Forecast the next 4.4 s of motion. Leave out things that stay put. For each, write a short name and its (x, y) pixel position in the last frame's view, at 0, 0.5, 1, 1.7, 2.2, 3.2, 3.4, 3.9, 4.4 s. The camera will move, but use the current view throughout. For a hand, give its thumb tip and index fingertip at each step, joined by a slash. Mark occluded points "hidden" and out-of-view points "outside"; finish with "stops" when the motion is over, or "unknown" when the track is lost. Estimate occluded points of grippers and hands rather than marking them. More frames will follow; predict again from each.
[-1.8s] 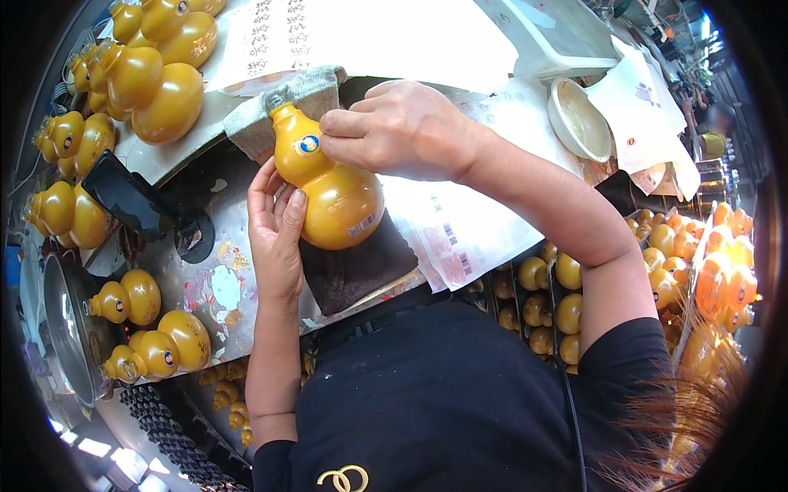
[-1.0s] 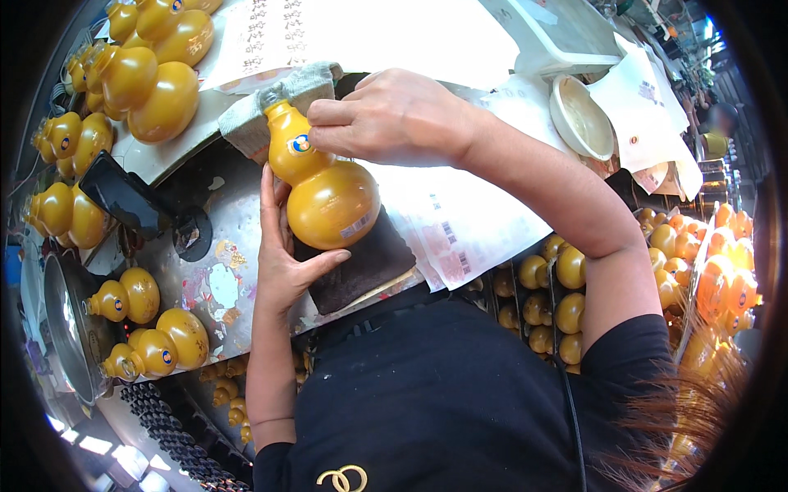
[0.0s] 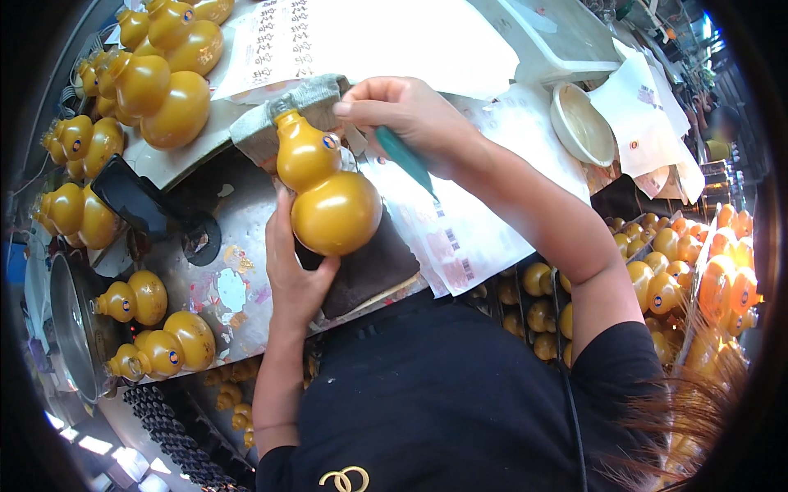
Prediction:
green squeegee card: (405, 160) (384, 173) (409, 164) (409, 184) (382, 204) (378, 191) stops
round blue logo decal: (341, 127) (322, 148) (335, 127) (331, 137) (307, 159) stops
left hand: (333, 252)/(284, 191) (321, 258)/(280, 204) (330, 253)/(301, 209) (339, 251)/(328, 195) (290, 164)/(281, 143) (292, 154)/(289, 141) (290, 149)/(289, 140) (273, 151)/(286, 139) (274, 158)/(291, 140)
right hand: (339, 116)/(343, 121) (334, 137)/(329, 148) (350, 119)/(352, 125) (350, 133)/(349, 138) (321, 155)/(324, 155) (310, 143)/(322, 157) (309, 147)/(321, 155) (308, 142)/(320, 152) (310, 151)/(318, 158)

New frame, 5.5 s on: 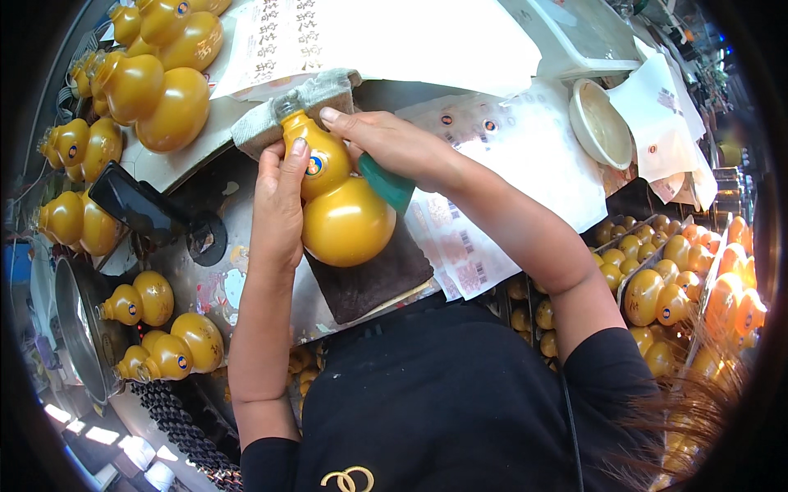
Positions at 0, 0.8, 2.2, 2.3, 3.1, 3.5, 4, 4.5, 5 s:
yellow gourd-shaped bottle: (336, 199) (339, 200) (340, 197) (341, 197) (320, 196) (321, 198) (336, 196) stops
green squeegee card: (388, 183) (393, 194) (311, 115) (312, 115) (363, 197) (525, 200) (386, 91) (480, 159) (456, 146)
round blue logo decal: (313, 165) (315, 166) (319, 163) (319, 163) (299, 163) (291, 170) (314, 165) (301, 165) (309, 153)
Chinese character decal: hidden hidden hidden hidden hidden hidden (311, 56) (317, 102) (328, 167)
left hand: (297, 141)/(306, 136) (306, 140)/(307, 136) (307, 141)/(306, 138) (305, 140)/(307, 137) (261, 159)/(277, 143) (357, 285)/(273, 216) (358, 253)/(297, 210) (356, 251)/(294, 207) (358, 249)/(295, 199)
right hand: (323, 117)/(321, 153) (338, 140)/(329, 157) (308, 116)/(304, 87) (309, 115)/(306, 86) (377, 201)/(362, 187) (519, 145)/(510, 161) (338, 55)/(311, 58) (446, 86)/(443, 99) (443, 98)/(446, 98)

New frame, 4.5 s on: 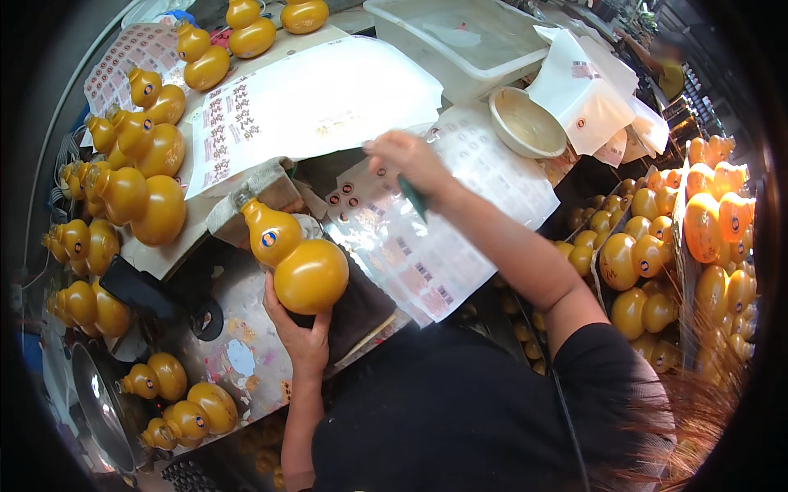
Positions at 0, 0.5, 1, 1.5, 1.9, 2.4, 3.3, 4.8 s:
green squeegee card: (412, 197) (392, 192) (412, 279) (398, 269) (397, 283) (400, 286) (395, 283) (361, 280)
round blue logo decal: (268, 239) (272, 227) (272, 226) (270, 223) (268, 223) (269, 224) (264, 221) (264, 219)
Chinese character decal: (268, 185) (285, 235) (309, 297) (307, 265) (310, 268) (307, 272) (300, 273) (300, 268)
left hand: (329, 301)/(270, 274) (330, 298)/(269, 266) (245, 297)/(256, 257) (293, 285)/(266, 251) (307, 296)/(275, 256) (310, 299)/(276, 257) (300, 294)/(272, 257) (298, 293)/(273, 255)
right hand: (366, 146)/(369, 156) (369, 155)/(373, 154) (329, 286)/(321, 287) (323, 250)/(326, 231) (330, 273)/(326, 237) (334, 282)/(323, 234) (328, 268)/(319, 239) (361, 283)/(358, 268)

